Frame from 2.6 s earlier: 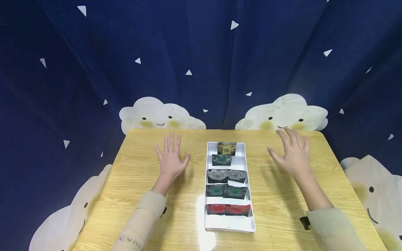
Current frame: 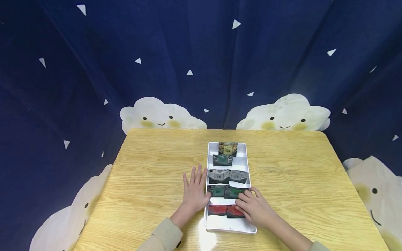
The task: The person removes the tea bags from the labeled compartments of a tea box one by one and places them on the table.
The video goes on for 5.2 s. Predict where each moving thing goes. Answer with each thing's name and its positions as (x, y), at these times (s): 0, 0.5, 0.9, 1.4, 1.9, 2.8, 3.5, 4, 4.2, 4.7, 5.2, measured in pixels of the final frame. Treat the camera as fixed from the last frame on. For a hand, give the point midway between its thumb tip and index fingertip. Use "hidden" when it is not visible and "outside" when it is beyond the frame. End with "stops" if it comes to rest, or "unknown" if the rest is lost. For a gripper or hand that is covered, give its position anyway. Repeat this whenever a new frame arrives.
red tea bag: (237, 211) (241, 202) (256, 178) (268, 170) (260, 173) (255, 171) stops
right hand: (237, 207) (243, 194) (260, 171) (270, 162) (260, 164) (256, 162) (257, 155) (238, 174) (231, 186) (225, 206) (227, 206)

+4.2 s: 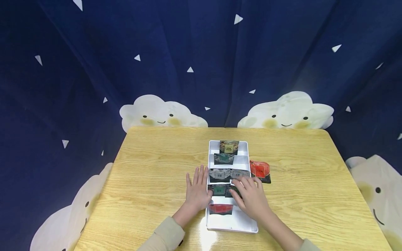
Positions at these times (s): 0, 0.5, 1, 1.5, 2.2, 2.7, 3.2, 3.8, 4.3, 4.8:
red tea bag: (221, 209) (221, 209) (220, 209) (222, 208) (249, 183) (279, 168) (281, 171) stops
right hand: (232, 186) (226, 205) (228, 206) (229, 205) (259, 176) (288, 162) (290, 163) (288, 165) (288, 164) (286, 158)

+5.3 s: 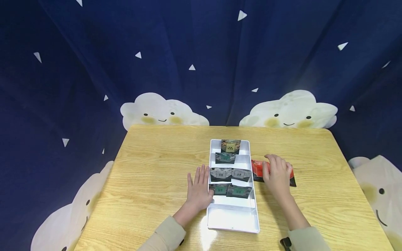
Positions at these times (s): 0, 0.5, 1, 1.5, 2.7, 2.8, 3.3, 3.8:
green tea bag: (239, 192) (239, 192) (236, 192) (236, 192) (271, 177) (271, 181) (263, 191) (262, 193)
right hand: (266, 160) (244, 178) (238, 188) (238, 189) (277, 169) (275, 172) (263, 182) (262, 184)

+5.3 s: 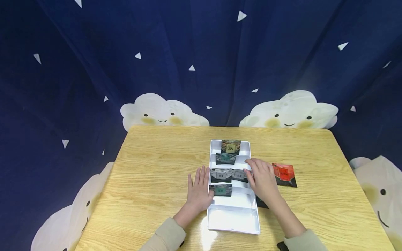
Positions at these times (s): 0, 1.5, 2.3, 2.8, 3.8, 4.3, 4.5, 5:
green tea bag: (221, 190) (219, 189) (241, 178) (280, 179) (287, 197) stops
right hand: (247, 167) (224, 187) (246, 171) (286, 170) (292, 186) stops

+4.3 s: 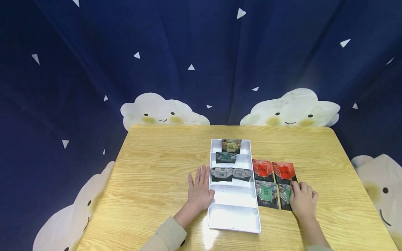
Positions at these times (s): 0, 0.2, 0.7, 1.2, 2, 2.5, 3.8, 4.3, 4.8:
right hand: (292, 185) (293, 185) (294, 185) (287, 172) (255, 182) (255, 183) unknown

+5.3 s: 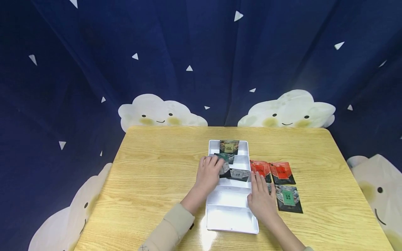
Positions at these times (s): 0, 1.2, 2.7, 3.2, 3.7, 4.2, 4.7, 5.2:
gray tea bag: (222, 169) (198, 167) stops
gray tea bag: (239, 175) (239, 175) (239, 175) (239, 175) (239, 175) (242, 176) (239, 171) (225, 158)
left hand: (220, 165) (201, 159) (204, 151) (229, 156) (245, 169) (244, 172) (238, 167) (222, 153)

